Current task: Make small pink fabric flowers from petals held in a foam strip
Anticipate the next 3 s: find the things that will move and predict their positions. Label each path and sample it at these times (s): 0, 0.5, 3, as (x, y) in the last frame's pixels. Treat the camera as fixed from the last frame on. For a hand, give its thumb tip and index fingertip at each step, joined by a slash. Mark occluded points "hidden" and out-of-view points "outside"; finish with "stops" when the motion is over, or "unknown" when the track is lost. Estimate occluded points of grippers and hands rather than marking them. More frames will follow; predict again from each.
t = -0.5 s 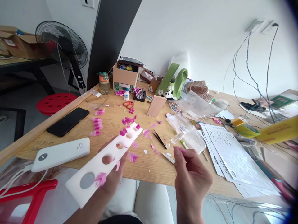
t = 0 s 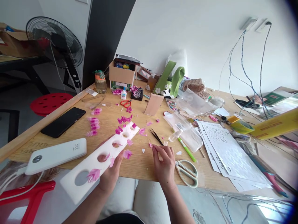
white foam strip with holes and pink petals: (103, 157) (103, 156) (112, 154)
right hand: (155, 149)/(152, 147) (157, 157)/(149, 149) (166, 164)/(164, 173)

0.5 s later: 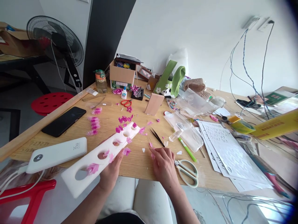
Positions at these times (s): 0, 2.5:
white foam strip with holes and pink petals: (103, 155) (113, 153)
right hand: (157, 156)/(149, 148) (166, 163)/(164, 172)

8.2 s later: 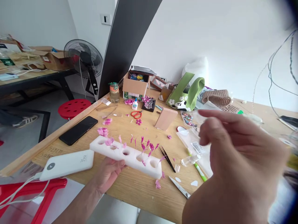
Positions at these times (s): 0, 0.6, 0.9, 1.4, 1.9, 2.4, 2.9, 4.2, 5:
white foam strip with holes and pink petals: (126, 155) (137, 172) (135, 171) (130, 172) stops
small magenta fabric flower: (139, 122) (139, 122) (139, 122) (139, 122) (139, 122) (139, 122) (138, 120) (135, 162) (120, 146)
left hand: (125, 160)/(125, 150) (128, 167)/(133, 164) (127, 165)/(131, 165) (124, 164)/(119, 152) (122, 164)/(121, 154) (115, 162)/(115, 153) (104, 158)/(104, 147) (133, 160)/(134, 164) (115, 147)/(119, 149)
right hand: (211, 120)/(198, 114) (160, 186)/(151, 190) (151, 191)/(144, 196) (140, 190)/(138, 192) (148, 131)/(146, 133) (138, 119)/(140, 119) (137, 117)/(138, 119) (128, 158)/(123, 158) (124, 145)/(130, 154)

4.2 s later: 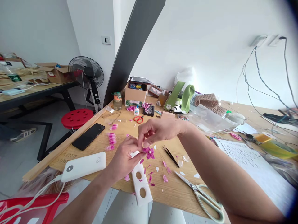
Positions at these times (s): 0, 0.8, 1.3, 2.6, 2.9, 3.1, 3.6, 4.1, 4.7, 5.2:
small magenta fabric flower: (149, 152) (135, 141) (136, 138) (133, 138) (132, 138) (132, 138) (132, 139) (131, 140) (131, 142) (130, 142)
left hand: (146, 152)/(147, 156) (131, 143)/(135, 144) (137, 141)/(136, 144) (131, 141)/(132, 143) (131, 141)/(132, 142) (131, 141)/(132, 142) (131, 142)/(132, 143) (130, 143)/(131, 143) (129, 145)/(133, 144) (130, 144)/(131, 145)
right hand: (145, 147)/(141, 149) (141, 138)/(144, 147) (140, 136)/(143, 142) (135, 142)/(140, 146) (134, 141)/(138, 146) (133, 140)/(137, 146) (131, 143)/(135, 145) (133, 144)/(134, 146) (136, 144)/(137, 146) (136, 145)/(135, 146)

